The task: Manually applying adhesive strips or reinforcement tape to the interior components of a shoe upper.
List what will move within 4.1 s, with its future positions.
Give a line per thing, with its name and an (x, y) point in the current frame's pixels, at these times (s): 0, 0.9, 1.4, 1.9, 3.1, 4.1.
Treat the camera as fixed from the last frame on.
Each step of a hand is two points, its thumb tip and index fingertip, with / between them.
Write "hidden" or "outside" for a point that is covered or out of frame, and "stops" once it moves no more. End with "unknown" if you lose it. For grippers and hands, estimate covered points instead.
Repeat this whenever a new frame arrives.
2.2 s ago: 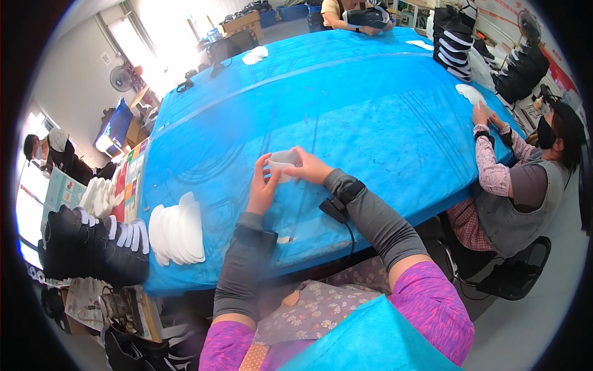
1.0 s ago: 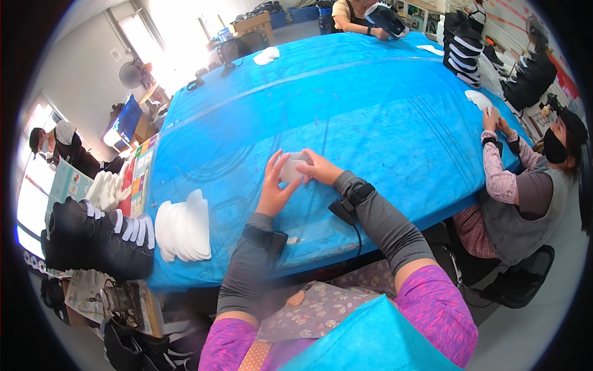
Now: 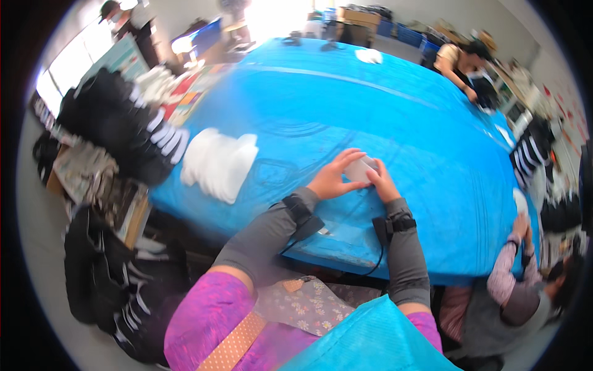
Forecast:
left hand: (364, 186)/(364, 154) (364, 186)/(357, 149) (364, 187)/(359, 150) (364, 186)/(358, 149) (364, 186)/(358, 148) (348, 144)/(363, 133)
right hand: (367, 169)/(370, 158) (371, 169)/(369, 161) (370, 169)/(369, 160) (370, 169)/(369, 161) (370, 168)/(369, 161) (355, 172)/(354, 171)

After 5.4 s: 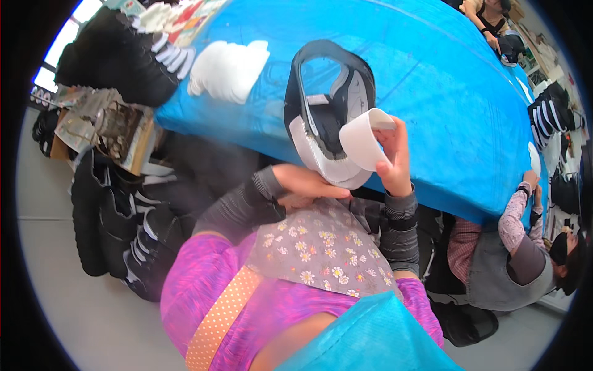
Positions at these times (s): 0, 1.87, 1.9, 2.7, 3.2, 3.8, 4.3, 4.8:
white curved reinforcement piece: (359, 139) (335, 104) (335, 104) (335, 102) (311, 102) (284, 127) (280, 131) (284, 137)
black shoe upper: (329, 107) (329, 140) (329, 141) (331, 139) (331, 138) (330, 143) (331, 144) (338, 142)
left hand: (346, 193)/(352, 194) (318, 83)/(329, 86) (318, 83)/(329, 86) (318, 87)/(328, 89) (306, 95)/(312, 90) (308, 107)/(293, 98) (304, 108)/(289, 101) (309, 101)/(288, 99)
right hand: (377, 159)/(382, 114) (303, 136)/(352, 120) (303, 136)/(352, 119) (305, 133)/(352, 119) (294, 139)/(338, 113) (284, 142)/(323, 110) (283, 146)/(319, 114) (289, 151)/(305, 129)

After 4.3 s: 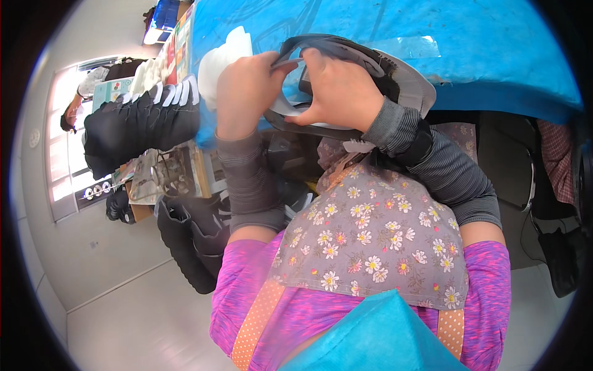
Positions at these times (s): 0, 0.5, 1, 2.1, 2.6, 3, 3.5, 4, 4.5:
white curved reinforcement piece: (283, 102) (292, 105) (281, 88) hidden hidden hidden hidden hidden hidden
black shoe upper: (347, 83) (354, 77) (349, 72) (349, 72) (332, 102) (329, 99) (334, 103) stops
left hand: (291, 65)/(274, 67) (290, 55)/(274, 66) (247, 82)/(276, 49) (242, 95)/(278, 45) (240, 90)/(268, 43) (276, 62)/(265, 48) (289, 51)/(285, 38) (292, 54)/(287, 49) (300, 52)/(295, 47)
right hand: (296, 115)/(311, 61) (305, 116)/(307, 84) (311, 111)/(302, 100) (313, 113)/(292, 98) (309, 58)/(299, 50) (315, 18)/(320, 17) (322, 35)/(325, 32) (327, 48)/(328, 42) (321, 47)/(325, 45)

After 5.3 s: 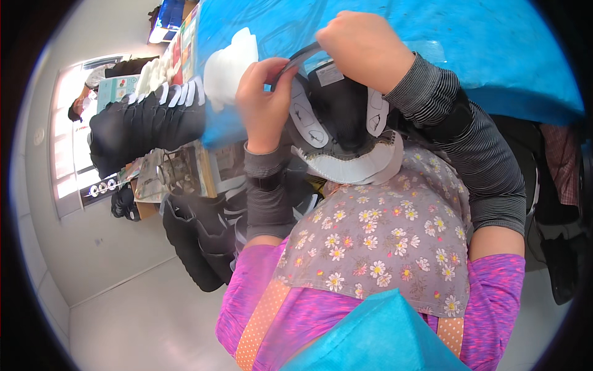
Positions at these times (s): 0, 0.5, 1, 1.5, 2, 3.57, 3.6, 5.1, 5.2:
left hand: (293, 70)/(284, 62) (291, 70)/(284, 66) (301, 68)/(295, 65) (303, 67)/(297, 67) (304, 71)/(298, 69) (293, 86)/(287, 83) (293, 87)/(287, 83) (292, 99)/(284, 84) (293, 95)/(285, 81)
right hand: (341, 46)/(338, 44) (346, 44)/(347, 42) (335, 51)/(334, 47) (332, 53)/(334, 51) (345, 55)/(350, 52) (369, 65)/(373, 61) (370, 65)/(373, 62) (372, 79)/(365, 55) (366, 73)/(358, 52)

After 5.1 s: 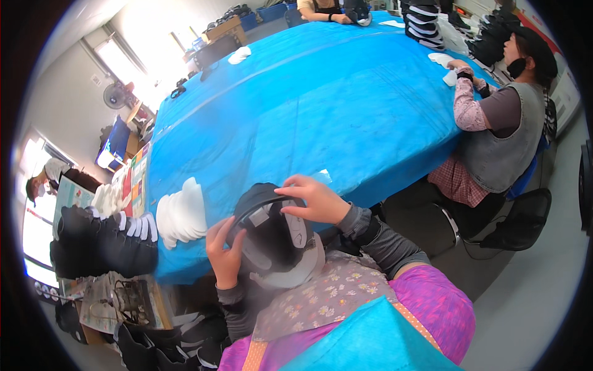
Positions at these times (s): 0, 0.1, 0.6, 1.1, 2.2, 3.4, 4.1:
black shoe upper: (273, 237) (274, 235) (273, 237) (273, 240) (271, 237) (269, 228) (259, 206)
left hand: (237, 232)/(231, 221) (237, 229)/(232, 219) (243, 222)/(238, 211) (250, 217)/(246, 208) (240, 232)/(233, 240) (236, 216)/(230, 210) (252, 203)/(251, 212)
right hand: (287, 208)/(280, 194) (282, 206)/(276, 193) (276, 203)/(268, 195) (267, 208)/(260, 201) (287, 208)/(299, 201) (272, 192)/(279, 185) (269, 209)/(274, 209)

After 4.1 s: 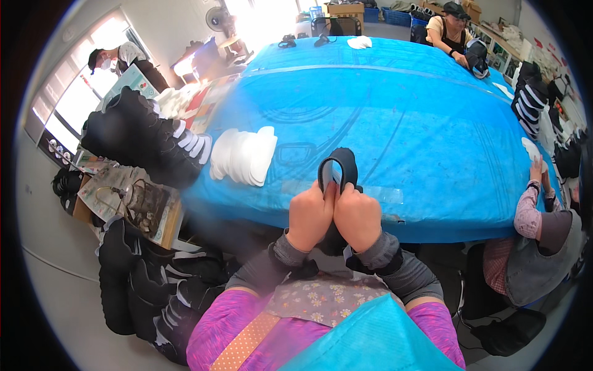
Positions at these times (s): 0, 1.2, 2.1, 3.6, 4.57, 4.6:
black shoe upper: (336, 190) (330, 210) (324, 213) (362, 215) (357, 216) (357, 217)
left hand: (335, 185)/(326, 192) (316, 174)/(313, 182) (304, 184)/(299, 185) (349, 185)/(347, 173) (341, 186)/(337, 176) (341, 186)/(337, 176)
right hand: (342, 198)/(347, 201) (343, 188)/(350, 194) (349, 196)/(352, 191) (385, 175)/(389, 175) (386, 190)/(392, 187) (387, 190)/(393, 187)

